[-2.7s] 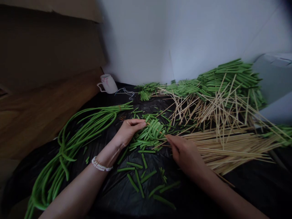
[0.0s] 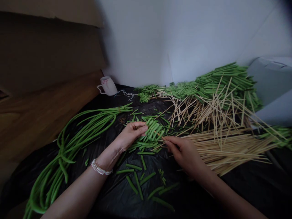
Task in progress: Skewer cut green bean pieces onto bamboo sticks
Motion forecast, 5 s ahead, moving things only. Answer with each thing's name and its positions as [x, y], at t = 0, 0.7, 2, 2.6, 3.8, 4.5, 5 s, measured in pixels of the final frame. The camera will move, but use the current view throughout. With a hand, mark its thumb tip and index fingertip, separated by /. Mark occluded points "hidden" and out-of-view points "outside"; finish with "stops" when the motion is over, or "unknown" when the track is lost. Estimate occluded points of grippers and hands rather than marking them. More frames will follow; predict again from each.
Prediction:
bamboo skewer loaded with green beans: [158, 134] [152, 131] [180, 97] hidden hidden hidden hidden
cut green bean piece: hidden hidden hidden hidden hidden [148, 124] [153, 130]
left hand: [148, 127]/[148, 128] [121, 107]/[123, 106] [137, 117]/[139, 115] [138, 118]/[141, 116] [144, 130]/[144, 127] [148, 128]/[149, 124] [152, 134]/[152, 129]
right hand: [166, 142]/[162, 148] [175, 149]/[173, 157] [187, 122]/[185, 113] [189, 137]/[186, 140] [177, 143]/[161, 136] [177, 141]/[163, 132] [175, 142]/[163, 133]

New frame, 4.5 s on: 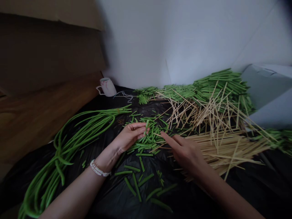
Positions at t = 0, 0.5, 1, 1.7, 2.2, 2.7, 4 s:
bamboo skewer: [160, 136] [161, 137] [161, 138] [162, 137] [163, 139] [162, 141] [167, 132]
cut green bean piece: [147, 126] [152, 132] [152, 133] [149, 129] [151, 131] [154, 134] [164, 131]
left hand: [147, 129]/[148, 125] [151, 135]/[151, 131] [152, 136]/[151, 132] [148, 130]/[148, 128] [151, 133]/[149, 132] [155, 138]/[153, 136] [154, 138]/[157, 134]
right hand: [175, 143]/[162, 133] [173, 144]/[162, 135] [175, 147]/[162, 136] [173, 144]/[165, 140] [171, 145]/[165, 145] [170, 147]/[164, 149] [172, 138]/[169, 138]

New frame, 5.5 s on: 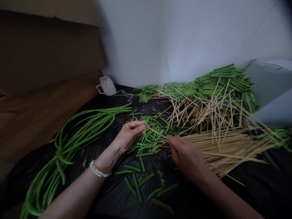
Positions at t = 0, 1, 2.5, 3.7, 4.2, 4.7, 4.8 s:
bamboo skewer: [162, 136] [163, 136] [163, 140] [168, 130] [166, 131] [162, 133] [162, 133]
cut green bean piece: [146, 127] [147, 126] [155, 136] [161, 125] [160, 126] [156, 129] [156, 130]
left hand: [146, 127]/[147, 123] [147, 127]/[147, 126] [155, 136]/[155, 136] [145, 132]/[146, 131] [143, 127]/[143, 125] [144, 125]/[146, 121] [145, 125]/[146, 122]
right hand: [171, 143]/[165, 140] [174, 144]/[167, 144] [169, 146]/[165, 151] [172, 136]/[170, 136] [172, 137]/[169, 138] [172, 141]/[164, 135] [172, 141]/[164, 135]

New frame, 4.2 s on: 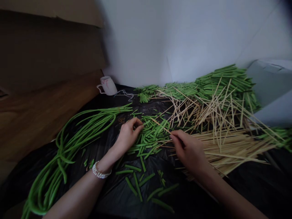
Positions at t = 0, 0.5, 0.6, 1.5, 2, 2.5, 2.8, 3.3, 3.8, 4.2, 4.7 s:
bamboo skewer: [167, 131] [163, 133] [163, 133] [163, 134] [162, 135] [163, 135] [163, 137] [162, 138] [162, 138] [161, 139] [165, 132]
cut green bean piece: hidden [145, 123] [145, 123] [145, 123] [147, 124] [144, 123] [145, 123] [146, 124] [147, 125] [151, 129] [155, 122]
left hand: [143, 127]/[144, 125] [145, 125]/[147, 121] [146, 125]/[147, 122] [145, 125]/[145, 122] [148, 126]/[146, 123] [143, 125]/[143, 122] [145, 125]/[144, 123] [146, 126]/[145, 124] [148, 129]/[147, 127] [150, 131]/[149, 130] [146, 124]/[146, 123]
right hand: [173, 137]/[169, 138] [173, 141]/[165, 135] [173, 141]/[165, 135] [172, 142]/[165, 136] [173, 144]/[165, 136] [174, 142]/[167, 138] [171, 144]/[165, 146] [169, 143]/[167, 149] [168, 143]/[166, 149] [166, 144]/[165, 151] [169, 138]/[169, 146]

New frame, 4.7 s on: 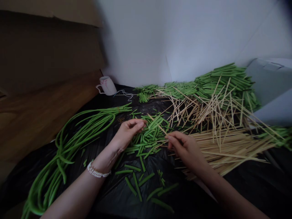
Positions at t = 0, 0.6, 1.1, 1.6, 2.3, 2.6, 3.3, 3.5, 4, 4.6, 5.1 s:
bamboo skewer: [164, 132] [166, 129] [163, 132] [161, 135] [161, 136] [162, 136] [161, 138] [161, 136] [160, 138] [160, 138] [167, 129]
cut green bean piece: [155, 122] [157, 119] [154, 123] [151, 127] [151, 127] [151, 128] hidden hidden hidden hidden hidden
cut green bean piece: hidden hidden [141, 125] [141, 123] [141, 123] [142, 123] [145, 125] [143, 124] [145, 125] [148, 129] [156, 119]
left hand: [145, 124]/[146, 123] [149, 140]/[144, 135] [143, 123]/[145, 119] [142, 123]/[144, 121] [141, 123]/[145, 121] [143, 124]/[146, 122] [145, 126]/[147, 125] [144, 124]/[144, 123] [145, 126]/[145, 125] [149, 129]/[147, 129] [143, 123]/[142, 126]
right hand: [169, 137]/[168, 146] [170, 134]/[168, 140] [168, 137]/[167, 145] [167, 140]/[163, 144] [167, 141]/[162, 144] [169, 142]/[163, 143] [167, 142]/[165, 150] [167, 141]/[163, 146] [167, 143]/[165, 151] [166, 143]/[166, 152] [172, 135]/[169, 140]

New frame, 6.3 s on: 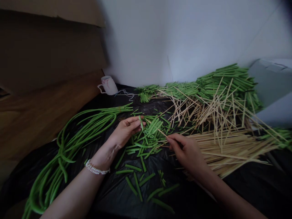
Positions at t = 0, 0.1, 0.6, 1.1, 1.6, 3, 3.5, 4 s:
bamboo skewer: [163, 134] [163, 134] [162, 136] [162, 136] [161, 139] [162, 139] [162, 139] [168, 129]
cut green bean piece: [141, 123] [141, 123] [142, 123] [142, 123] [148, 128] [148, 128] [149, 129] [156, 118]
left hand: [142, 122]/[144, 119] [142, 123]/[144, 120] [142, 124]/[144, 119] [142, 123]/[144, 120] [148, 129]/[148, 126] [149, 129]/[148, 130] [150, 130]/[149, 129] [148, 132]/[145, 132]
right hand: [169, 140]/[167, 144] [169, 140]/[165, 144] [168, 142]/[164, 145] [168, 142]/[164, 146] [167, 143]/[163, 147] [168, 144]/[167, 150] [168, 143]/[167, 152] [173, 135]/[172, 142]

